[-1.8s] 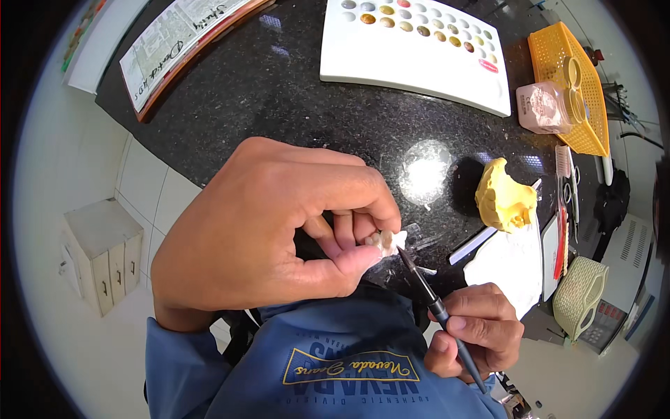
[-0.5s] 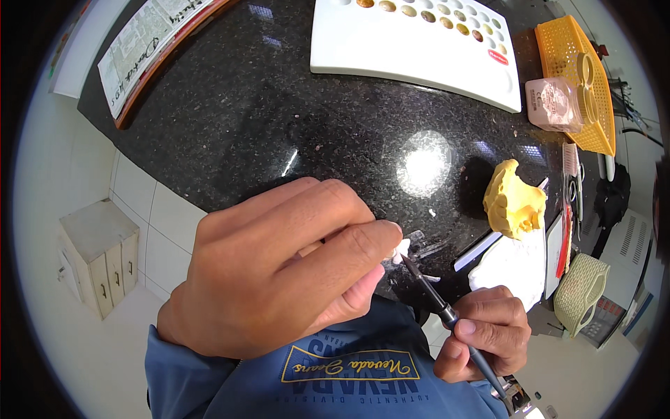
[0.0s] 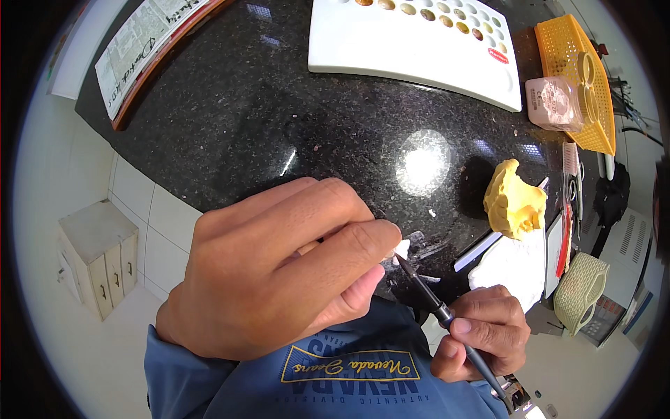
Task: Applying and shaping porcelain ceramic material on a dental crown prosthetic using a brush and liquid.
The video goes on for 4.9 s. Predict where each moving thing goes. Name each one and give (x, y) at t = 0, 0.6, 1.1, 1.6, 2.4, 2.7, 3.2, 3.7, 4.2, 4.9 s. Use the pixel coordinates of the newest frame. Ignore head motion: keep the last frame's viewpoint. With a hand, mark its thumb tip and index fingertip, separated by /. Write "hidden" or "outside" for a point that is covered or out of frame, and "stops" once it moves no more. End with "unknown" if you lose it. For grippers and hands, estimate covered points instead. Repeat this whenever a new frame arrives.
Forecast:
porcelain dental crown: (395, 257) (393, 256) (392, 257) (419, 321) (480, 315) (479, 310) (481, 312) (469, 324) (420, 308) (359, 277)
black ceramic brush: (447, 318) (450, 318) (452, 322) (532, 303) (555, 301) (543, 298) (561, 304) (535, 296) (518, 330) (445, 315)
white paper tissue: (513, 266) (513, 266) (513, 266) (513, 266) (531, 269) (525, 262) (517, 269) stops
left hand: (351, 260)/(385, 236) (351, 260)/(385, 235) (350, 260)/(384, 236) (410, 323)/(429, 300) (463, 321)/(491, 295) (467, 317)/(497, 288) (470, 322)/(490, 293) (460, 339)/(478, 304) (419, 323)/(419, 282) (353, 284)/(343, 257)
right hand: (437, 334)/(454, 325) (431, 327)/(456, 324) (442, 352)/(468, 331) (461, 306)/(504, 277) (495, 311)/(517, 306) (481, 313)/(501, 305) (509, 308)/(527, 299) (494, 300)/(511, 286) (519, 354)/(521, 312) (432, 318)/(459, 318)

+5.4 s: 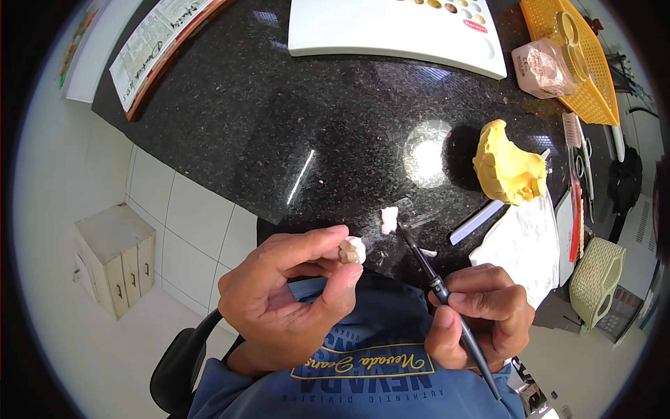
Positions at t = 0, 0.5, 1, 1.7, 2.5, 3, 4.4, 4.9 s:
porcelain dental crown: (353, 250) (355, 253) (356, 254) (364, 256) stops
black ceramic brush: (444, 295) (441, 298) (440, 299) (444, 313) (445, 315) (443, 314) (447, 297) (452, 309)
left hand: (351, 259)/(335, 229) (358, 265)/(337, 228) (360, 265)/(338, 227) (366, 269)/(345, 228) stops
right hand: (432, 300)/(458, 300) (425, 302)/(455, 304) (424, 302)/(454, 302) (428, 326)/(459, 316) (430, 330)/(465, 315) (429, 331)/(467, 314) (429, 306)/(462, 299) (431, 324)/(465, 315)

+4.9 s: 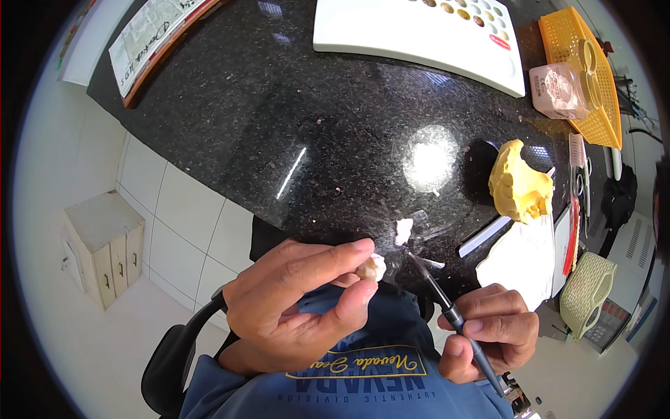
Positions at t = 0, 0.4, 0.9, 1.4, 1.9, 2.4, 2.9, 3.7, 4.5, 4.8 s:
porcelain dental crown: (372, 268) (373, 268) (373, 268) (373, 268) (374, 269) (373, 269) (374, 268) hidden (366, 277) (361, 301)
black ceramic brush: (455, 318) (445, 324) (441, 325) (441, 325) (443, 324) (442, 323) (440, 331) (442, 327) (531, 325) (561, 312)
right hand: (434, 333)/(468, 324) (424, 339)/(455, 328) (422, 341)/(451, 330) (419, 342)/(452, 330) (420, 341)/(453, 328) (418, 341)/(453, 327) (424, 342)/(452, 334) (417, 342)/(449, 334) (481, 350)/(532, 342) (548, 337)/(573, 309)

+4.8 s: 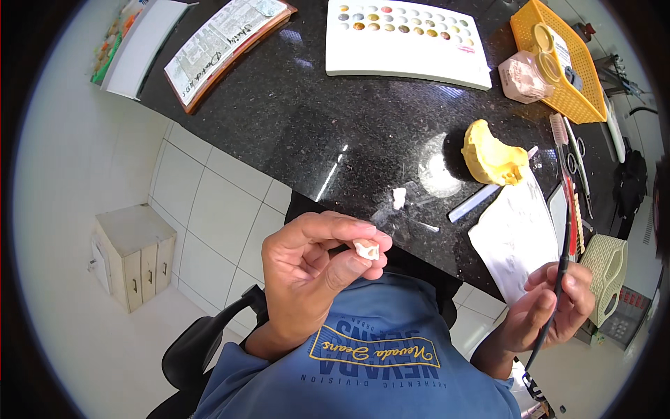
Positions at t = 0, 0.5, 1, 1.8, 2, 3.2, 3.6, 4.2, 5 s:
porcelain dental crown: (366, 249) (393, 267) (438, 264) (463, 281) (481, 289) (513, 296) (511, 294) (492, 276) (466, 250)
black ceramic brush: (560, 274) (533, 274) (582, 274) (568, 293) (576, 304) (597, 317) (619, 303) (566, 218) (566, 227)
white paper tissue: (517, 237) (517, 237) (530, 239) (490, 239) (496, 240) (503, 240) (516, 239) stops
left hand: (365, 259)/(365, 225) (394, 271)/(387, 249) (436, 266)/(431, 245) (463, 290)/(461, 266) (484, 292)/(479, 271) (506, 305)/(512, 285) (500, 297)/(513, 281) (486, 281)/(493, 263) (456, 255)/(467, 240)
right hand: (550, 299)/(572, 271) (465, 287)/(495, 252) (513, 269)/(533, 265) (537, 277)/(554, 270) (547, 278)/(555, 279) (534, 313)/(560, 285) (613, 309)/(626, 258) (548, 253)/(568, 229) (503, 306)/(524, 283)

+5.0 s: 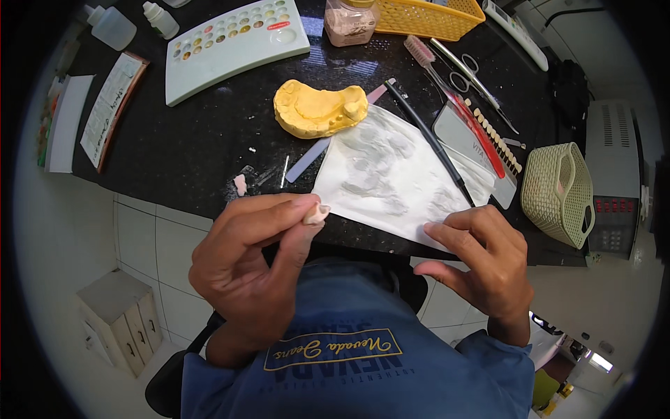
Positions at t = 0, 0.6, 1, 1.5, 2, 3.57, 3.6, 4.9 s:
porcelain dental crown: (316, 214) (401, 246) (409, 245) (413, 243) (392, 252) (456, 215) (457, 215) (485, 175)
white paper tissue: (393, 176) (389, 159) (384, 173) (378, 175) (391, 184) stops
left hand: (313, 222)/(307, 203) (386, 254)/(392, 234) (404, 251)/(405, 235) (403, 249)/(387, 198) (385, 258)/(386, 240) (418, 251)/(439, 211) (419, 252)/(439, 212) (322, 146)/(289, 86)
right hand: (425, 263)/(440, 230) (435, 206)/(437, 185) (436, 228)/(429, 212) (438, 233)/(429, 221) (435, 215)/(463, 172) (433, 221)/(477, 213) (434, 222)/(477, 214) (498, 191)/(492, 174)

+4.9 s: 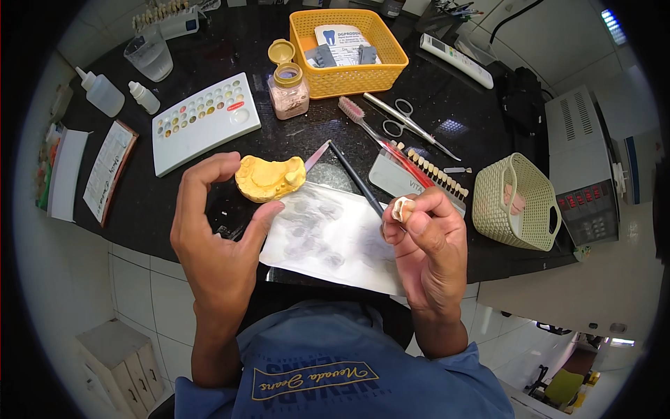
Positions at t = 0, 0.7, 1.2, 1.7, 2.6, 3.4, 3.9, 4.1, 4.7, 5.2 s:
porcelain dental crown: (403, 209) (379, 222) (377, 224) (383, 219) (392, 210) (356, 207) (334, 221) (331, 219) stops
yellow dental cast: (269, 177) (269, 177) (269, 177) (269, 177) (269, 177) (294, 229) (287, 230) (283, 228) (284, 225) (288, 224)
left hand: (272, 206)/(240, 163) (369, 283)/(353, 222) (365, 298)/(355, 226) (367, 301)/(350, 219) (268, 210)/(236, 149) (288, 259)/(277, 169) (248, 245)/(285, 180) (254, 250)/(275, 182) (257, 242)/(274, 180) (265, 237)/(280, 182)
right hand: (416, 221)/(411, 207) (387, 237)/(394, 220) (384, 239)/(390, 223) unknown

